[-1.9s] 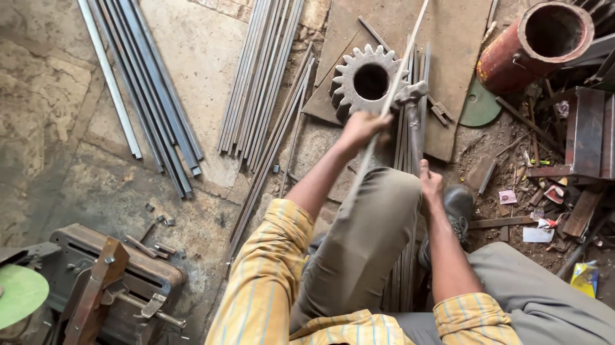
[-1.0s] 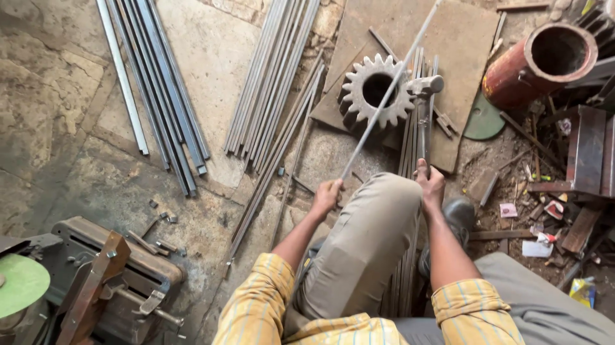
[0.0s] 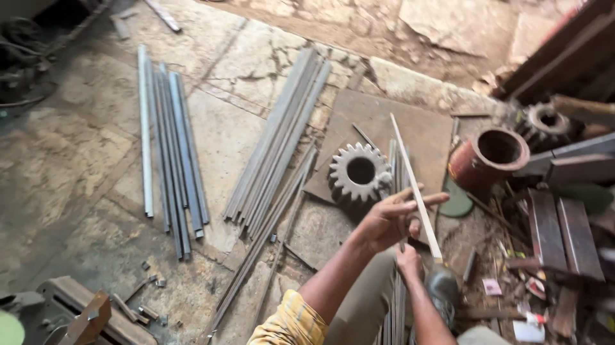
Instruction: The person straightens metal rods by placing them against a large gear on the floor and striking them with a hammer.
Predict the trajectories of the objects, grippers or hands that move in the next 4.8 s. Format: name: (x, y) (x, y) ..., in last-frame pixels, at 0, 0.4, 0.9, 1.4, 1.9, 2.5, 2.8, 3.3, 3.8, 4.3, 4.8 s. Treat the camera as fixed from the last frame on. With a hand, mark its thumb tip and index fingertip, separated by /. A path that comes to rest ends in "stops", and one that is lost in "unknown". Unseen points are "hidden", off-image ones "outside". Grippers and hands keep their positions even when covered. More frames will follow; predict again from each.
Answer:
metal hammer: (387, 190) (382, 193) (382, 195) (381, 200) (383, 211) (421, 169) (394, 191) (391, 211) (388, 215) (384, 205) (385, 210)
thin square metal rod: (412, 180) (403, 179) (411, 178) (418, 171) (370, 184) (337, 218) (325, 229) (374, 168) (360, 192) (426, 176) (441, 161)
left hand: (409, 202)/(424, 183) (402, 199)/(424, 186) (409, 189)/(423, 192) (416, 178)/(436, 189) (369, 190)/(375, 198) (289, 275)/(286, 270) (285, 280)/(284, 279) (332, 228)/(332, 215) (333, 238)/(331, 246) (425, 216)/(443, 203) (446, 189)/(468, 206)
right hand: (394, 240)/(398, 242) (390, 244)/(395, 253) (392, 252)/(396, 253) (393, 254)/(400, 257) (389, 245)/(389, 261) (421, 214)/(412, 224) (401, 225)/(405, 239) (399, 243)/(397, 261) (395, 246)/(393, 263) (393, 253)/(392, 260) (391, 250)/(392, 252)

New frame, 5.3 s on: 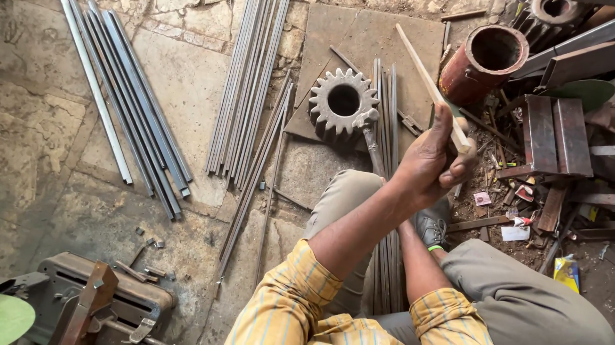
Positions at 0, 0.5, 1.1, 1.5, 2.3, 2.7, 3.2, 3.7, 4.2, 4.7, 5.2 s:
metal hammer: (372, 146) (376, 148) (368, 131) (367, 146) (352, 231) (349, 223) (349, 223) (349, 223) (349, 223) (344, 201) (340, 182)
thin square metal rod: (429, 84) (351, 116) (313, 189) (303, 178) hidden hidden hidden hidden hidden hidden hidden
thin square metal rod: hidden hidden hidden hidden hidden (400, 177) (395, 174) (392, 142) (398, 108) (407, 69) (381, 80)
left hand: (440, 104)/(462, 134) (335, 153)/(333, 162) (272, 260)/(272, 265) (266, 257)/(265, 257) (328, 114)/(327, 104) (375, 143)/(371, 130) (381, 132)/(372, 120) (384, 144)/(378, 143) (402, 152)/(412, 135) (427, 122)/(443, 139) (400, 126)/(424, 135)
right hand: (384, 189)/(383, 193) (389, 180)/(379, 193) (389, 158)/(391, 170) (384, 175)/(386, 187) (349, 232)/(354, 239) (392, 221)/(399, 222) (390, 228)/(399, 230) (384, 189)/(381, 190) (407, 148)/(384, 135) (346, 208)/(342, 212) (351, 214)/(349, 223)

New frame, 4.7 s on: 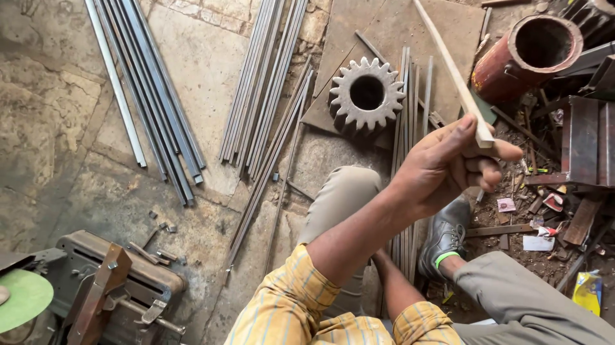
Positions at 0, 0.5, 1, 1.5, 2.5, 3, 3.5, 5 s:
metal hammer: (359, 195) (355, 175) (438, 110) (402, 109) (391, 137) (395, 145) (396, 145) (401, 137)
thin square metal rod: (451, 65) (415, 76) (351, 115) (355, 107) (422, 76) (365, 102) (381, 72) (365, 106)
left hand: (463, 123)/(480, 144) (429, 125)/(456, 136) (329, 175)/(333, 183) (325, 180)/(328, 188) (436, 123)/(465, 137) (319, 193)/(322, 203) (344, 164)/(349, 170) (329, 185)/(327, 192)
right hand: (360, 202)/(355, 206) (364, 208)/(362, 217) (431, 153)/(424, 153) (397, 142)/(407, 130) (400, 189)/(402, 185) (400, 184)/(392, 190) (404, 178)/(394, 195) (406, 169)/(408, 188)

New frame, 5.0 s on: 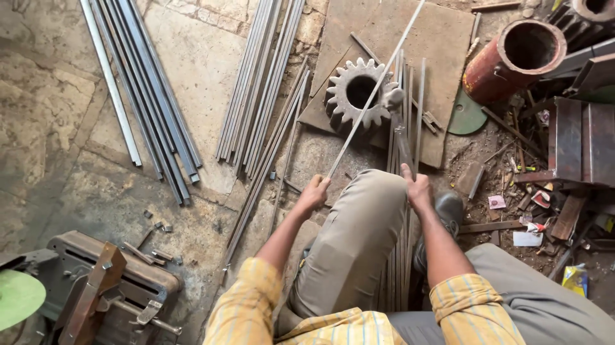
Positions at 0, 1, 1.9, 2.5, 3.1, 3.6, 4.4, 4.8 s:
metal hammer: (401, 132) (392, 132) (414, 120) (410, 121) (392, 122) (395, 127) (435, 97) (399, 120)
thin square metal rod: (369, 101) (456, 76) (373, 110) (370, 112) (442, 102) (465, 97) (357, 130) (366, 118)
left hand: (329, 180)/(327, 187) (461, 107)/(481, 124) (337, 161)/(338, 170) (332, 169)/(335, 177) (443, 122)/(465, 119) (463, 107)/(482, 130) (338, 178)/(337, 189) (336, 181)/(332, 184)
right hand: (404, 164)/(406, 183) (399, 183)/(404, 173) (417, 162)/(410, 183) (409, 156)/(410, 179) (402, 173)/(407, 174) (401, 177)/(406, 168) (438, 151)/(424, 167) (409, 147)/(409, 162)

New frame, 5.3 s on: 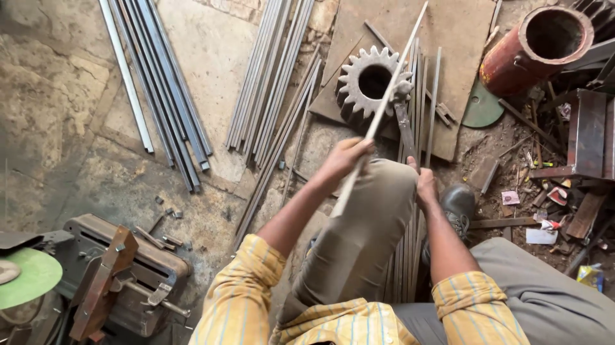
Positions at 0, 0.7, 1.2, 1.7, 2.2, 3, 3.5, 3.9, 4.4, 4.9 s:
metal hammer: (405, 125) (402, 120) (413, 123) (429, 92) (433, 85) (416, 94) (414, 127) (415, 132) (413, 132) (408, 113)
thin square metal rod: (384, 101) (478, 73) (377, 99) (361, 122) (341, 151) (337, 154) (290, 191) outside (424, 107) (472, 92)
left hand: (369, 142)/(372, 154) (471, 82)/(496, 97) (372, 115)/(375, 122) (331, 167)/(330, 165) (302, 208)/(304, 208) (289, 229)/(291, 227) (292, 167)/(302, 175) outside (416, 145)/(423, 120) (472, 137)/(503, 137)
right hand: (410, 157)/(409, 179) (420, 169)/(425, 161) (424, 159)/(417, 182) (429, 138)/(420, 154) (436, 132)/(422, 147) (417, 126)/(413, 148) (417, 156)/(413, 180) (417, 158)/(413, 182) (414, 160)/(409, 183) (415, 160)/(417, 151)

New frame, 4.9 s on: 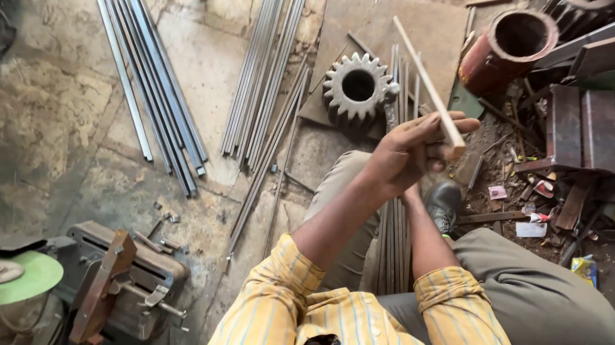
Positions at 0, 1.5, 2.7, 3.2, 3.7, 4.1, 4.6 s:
metal hammer: (391, 115) (406, 109) (408, 69) (398, 96) (391, 135) (399, 131) (476, 34)
thin square metal rod: (426, 79) (352, 111) (331, 149) (322, 162) (321, 171) (328, 163) (320, 174)
left hand: (428, 117)/(456, 117) (331, 145)/(330, 158) (287, 214)/(284, 226) (274, 228)/(271, 241) (292, 217)/(292, 219) (346, 150)/(335, 149) (346, 149)/(328, 134)
right hand: (400, 158)/(402, 151) (414, 148)/(403, 168) (422, 112)/(409, 134) (398, 128)/(398, 144) (395, 177)/(399, 181) (400, 135)/(394, 139) (467, 32)/(461, 36)

